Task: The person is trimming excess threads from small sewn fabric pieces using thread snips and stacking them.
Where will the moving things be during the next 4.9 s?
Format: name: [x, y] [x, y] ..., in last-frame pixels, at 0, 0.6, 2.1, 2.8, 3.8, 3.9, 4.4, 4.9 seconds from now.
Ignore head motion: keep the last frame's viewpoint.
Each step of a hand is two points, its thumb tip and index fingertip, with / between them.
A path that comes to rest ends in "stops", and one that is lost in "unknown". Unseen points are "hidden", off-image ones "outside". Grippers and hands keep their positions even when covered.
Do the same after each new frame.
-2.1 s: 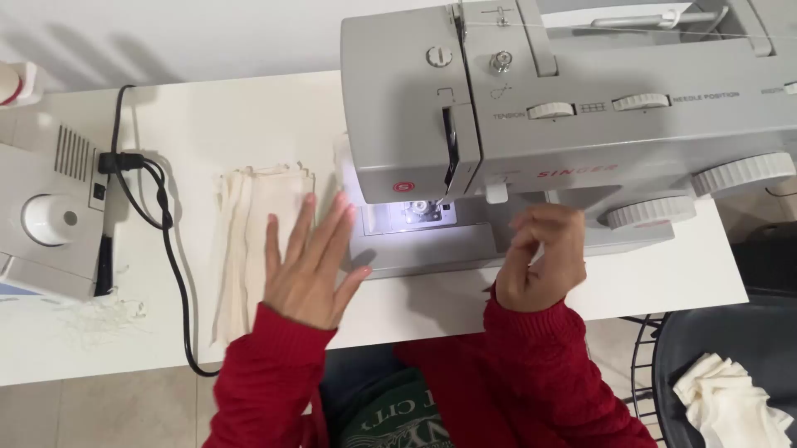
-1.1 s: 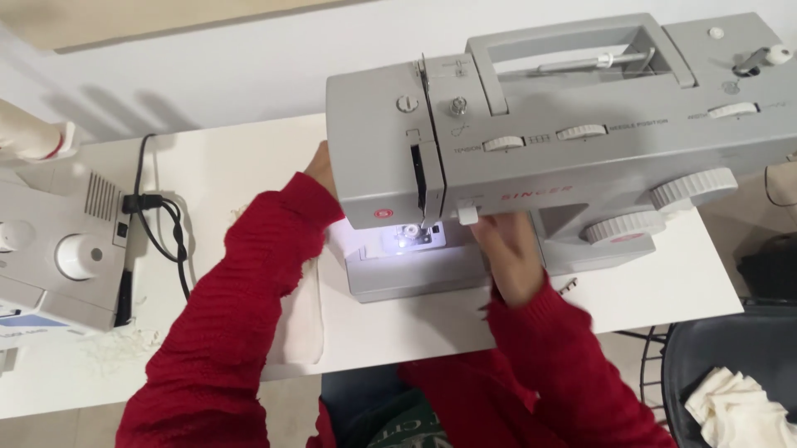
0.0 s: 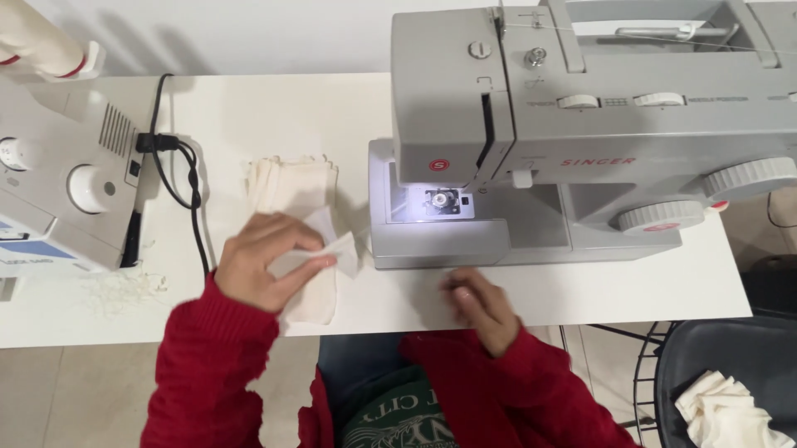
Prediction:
small white sewn fabric piece: [321, 246] [338, 302] [407, 291] [381, 277] [392, 319] [389, 315] stops
black thread snips: [453, 290] [371, 295] hidden hidden [452, 280] [452, 273] [449, 286] [435, 286]
left hand: [330, 260]/[319, 255] [338, 298]/[324, 302] [368, 332]/[364, 328] [361, 363]/[347, 363] [343, 381]/[343, 384] [335, 378]/[336, 379] [171, 263]/[161, 237] [347, 287]/[332, 265]
right hand: [459, 291]/[445, 281] [376, 272]/[377, 311] [446, 246]/[445, 249] [402, 355]/[386, 378] [421, 293]/[421, 293] [414, 290]/[421, 293] [407, 300]/[402, 282] [399, 303]/[401, 289]

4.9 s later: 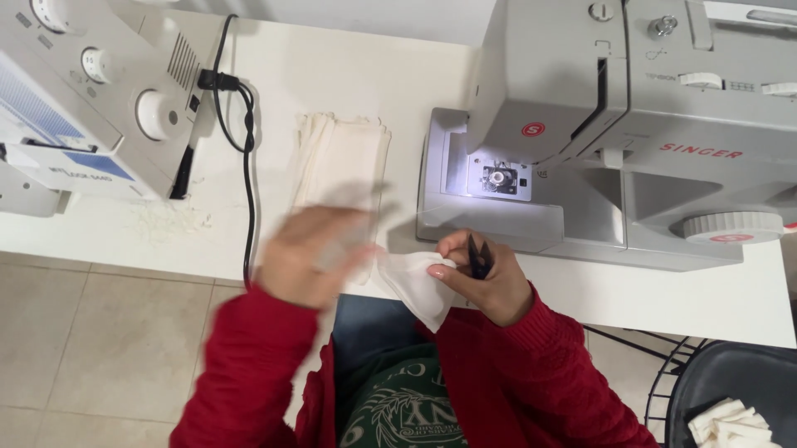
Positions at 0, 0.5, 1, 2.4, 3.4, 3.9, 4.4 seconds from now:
small white sewn fabric piece: [421, 283] [429, 279] [443, 290] [433, 299] [417, 297] stops
black thread snips: [479, 259] [510, 260] [534, 267] [454, 297] [441, 291] stops
left hand: [404, 240]/[395, 215] [414, 253]/[409, 246] [419, 250]/[421, 249] [427, 286]/[425, 282] [415, 282]/[411, 283] stops
right hand: [437, 271]/[440, 259] [464, 271]/[461, 263] [496, 275]/[494, 272] [430, 300]/[436, 295] [420, 291]/[426, 299] [415, 288]/[423, 298] [421, 279]/[424, 296]

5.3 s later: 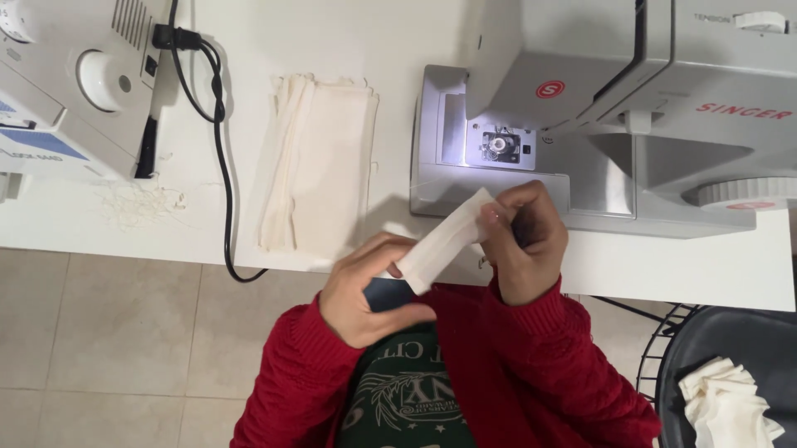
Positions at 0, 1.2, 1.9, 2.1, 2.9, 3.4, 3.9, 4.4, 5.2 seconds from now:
small white sewn fabric piece: [445, 241] [440, 257] [435, 268] [436, 268] [439, 272] [454, 262] [453, 266] [446, 271] [456, 260]
black thread snips: hidden hidden [460, 273] [461, 274] [463, 274] [457, 274] [456, 277] [454, 277] [530, 254]
left hand: [443, 313]/[428, 264] [431, 267]/[432, 267] [432, 272]/[431, 274] [435, 273]/[433, 273] [441, 274]/[440, 276] [441, 274]/[441, 279] [443, 276]/[444, 285] [443, 279]/[445, 284] [418, 273]/[419, 273]
right hand: [492, 206]/[493, 216] [450, 246]/[444, 234] [453, 273]/[458, 259] [453, 272]/[459, 262] [455, 267]/[464, 263] [446, 263]/[456, 262] [452, 257]/[456, 264] [445, 263]/[452, 264] [488, 259]/[470, 243]

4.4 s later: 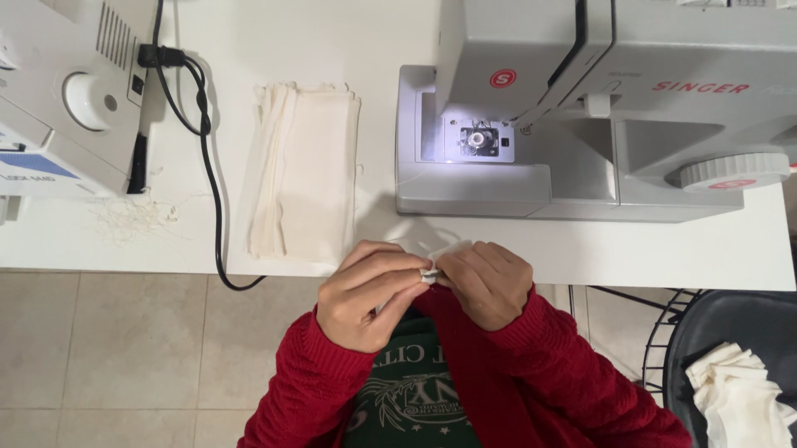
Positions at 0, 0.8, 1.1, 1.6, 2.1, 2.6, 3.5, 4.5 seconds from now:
small white sewn fabric piece: [430, 268] [443, 256] [425, 295] [442, 299] [432, 271] [439, 269] [439, 266] [433, 286]
black thread snips: [440, 274] [521, 247] [491, 259] [484, 253] [454, 314] [452, 312] [443, 300] [537, 257]
left hand: [427, 275]/[429, 280] [403, 271]/[403, 271] [393, 270]/[377, 235] [415, 270]/[413, 256] [414, 281]/[415, 268] [415, 285]/[419, 270] [422, 286]/[426, 275] [401, 276]/[405, 286]
right hand: [430, 260]/[438, 260] [478, 254]/[460, 240] [433, 272]/[436, 258] [444, 255]/[440, 261] [467, 295]/[438, 322] [461, 290]/[439, 322] [453, 294]/[440, 318] [487, 278]/[487, 218]

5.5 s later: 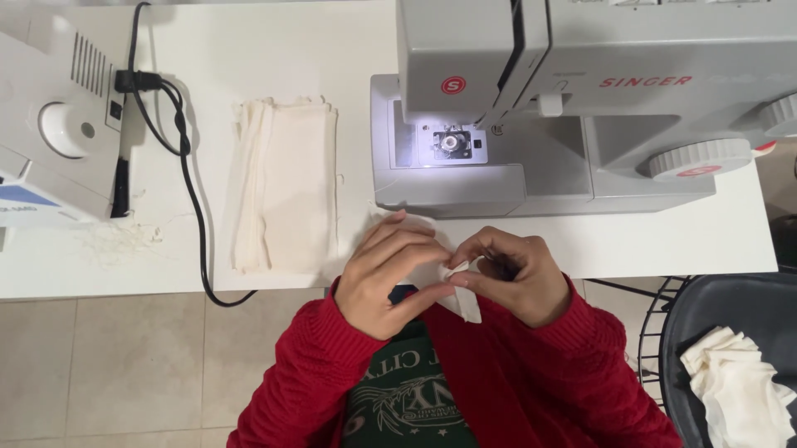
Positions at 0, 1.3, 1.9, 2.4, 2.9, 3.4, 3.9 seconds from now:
small white sewn fabric piece: [458, 283] [442, 300] [434, 285] [434, 286] [437, 282] [443, 283] [445, 284]
left hand: [457, 279]/[451, 256] [421, 281]/[429, 279] [419, 285]/[423, 271] [422, 289]/[426, 277] [433, 293]/[433, 279] [435, 298]/[435, 284] [435, 301]/[435, 290]
right hand: [457, 281]/[456, 266] [487, 250]/[460, 237] [464, 299]/[442, 334] [465, 298]/[448, 336] [461, 299]/[443, 327] [458, 299]/[451, 330] [462, 303]/[453, 334]

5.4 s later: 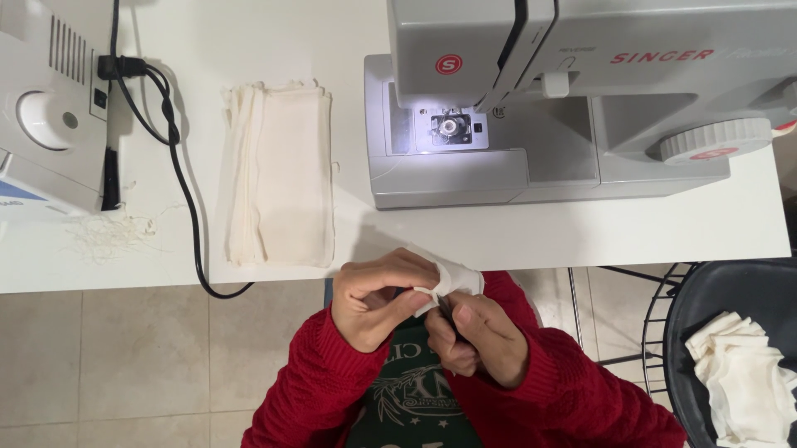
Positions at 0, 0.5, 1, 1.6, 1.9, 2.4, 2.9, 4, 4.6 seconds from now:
small white sewn fabric piece: [452, 281] [453, 283] [453, 282] [457, 282] [457, 281] [455, 281] [425, 289] [448, 289] [441, 277]
black thread snips: [448, 314] [449, 314] [449, 313] [450, 313] [451, 313] [451, 319] [510, 269] [484, 279] [468, 280]
left hand: [428, 301]/[431, 290] [430, 305]/[433, 291] [432, 304]/[433, 292] [435, 306]/[436, 295] [435, 307]/[437, 294] [433, 297]/[432, 290] [436, 293]/[428, 253] [425, 277]/[425, 277] [425, 280]/[427, 278]
right hand: [464, 307]/[450, 341] [462, 308]/[451, 343] [465, 306]/[454, 341] [464, 307]/[453, 344] [465, 305]/[455, 340] [469, 312]/[449, 341] [461, 272]/[464, 264] [467, 288]/[472, 263] [452, 280]/[464, 271]

